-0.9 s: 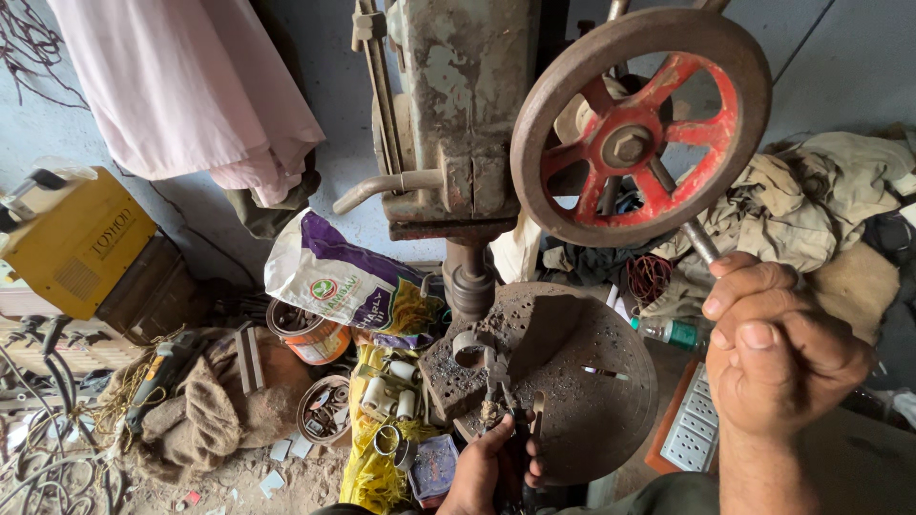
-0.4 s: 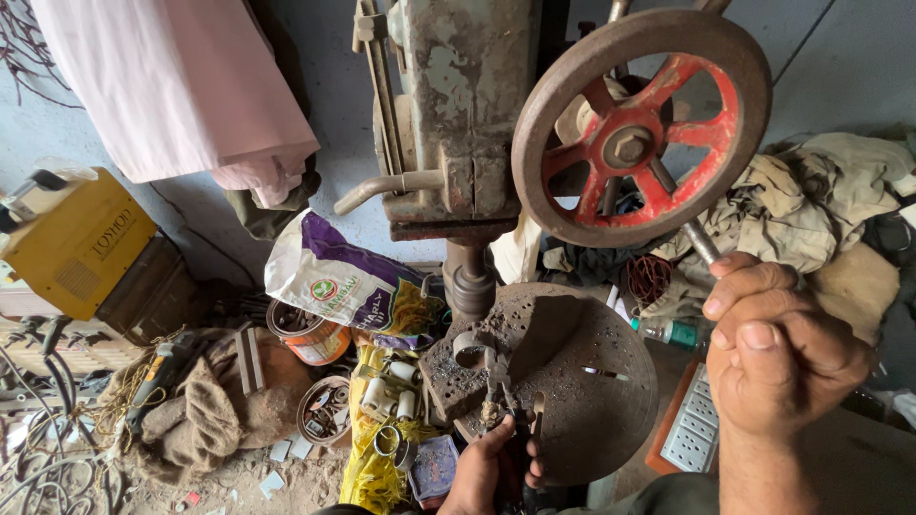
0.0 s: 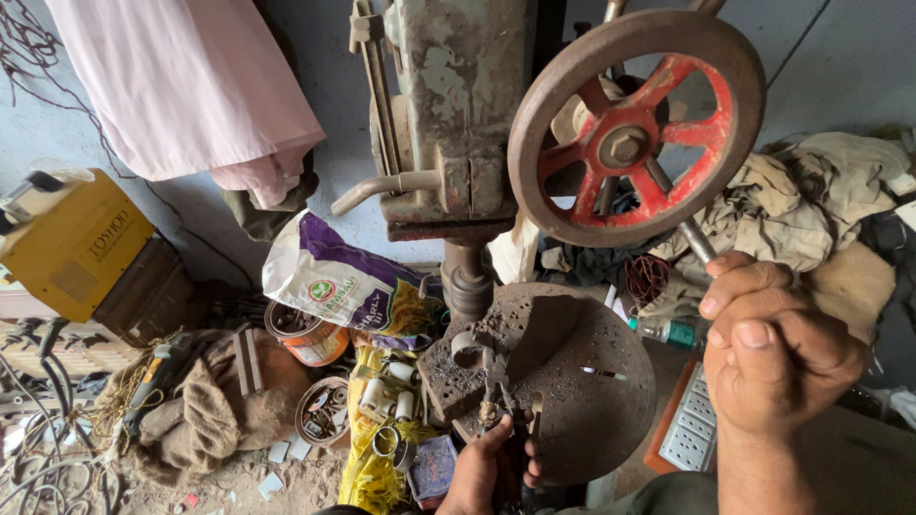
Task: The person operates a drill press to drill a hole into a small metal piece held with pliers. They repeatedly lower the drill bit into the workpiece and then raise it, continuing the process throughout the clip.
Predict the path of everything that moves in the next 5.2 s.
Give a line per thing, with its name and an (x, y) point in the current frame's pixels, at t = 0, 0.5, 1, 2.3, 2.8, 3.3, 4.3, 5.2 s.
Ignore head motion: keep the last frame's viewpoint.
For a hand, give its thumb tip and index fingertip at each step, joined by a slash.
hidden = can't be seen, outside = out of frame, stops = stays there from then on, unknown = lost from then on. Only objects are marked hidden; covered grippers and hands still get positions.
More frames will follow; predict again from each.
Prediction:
right hand: (752, 325)/(736, 349) (749, 322)/(736, 349) (751, 321)/(736, 349) (749, 321)/(735, 349) (747, 324)/(735, 348) (745, 322)/(742, 352) (732, 305)/(716, 338) (733, 306)/(718, 346)

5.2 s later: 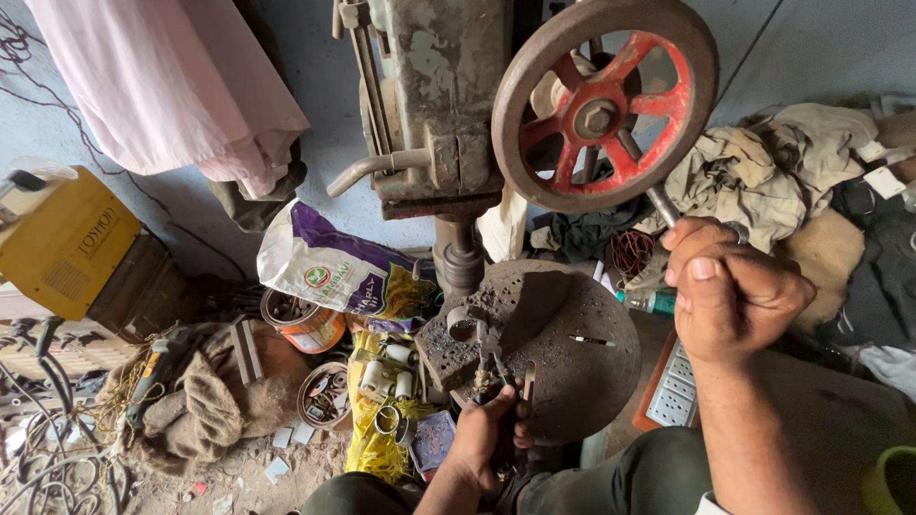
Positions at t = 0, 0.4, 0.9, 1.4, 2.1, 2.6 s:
drill press feed lever: (664, 207) (664, 207) (663, 209) (665, 204) (720, 145) (675, 202)
right hand: (707, 259)/(696, 298) (706, 258)/(696, 299) (711, 258)/(698, 299) (710, 252)/(696, 296) (830, 95)/(807, 184) (738, 255)/(710, 290)

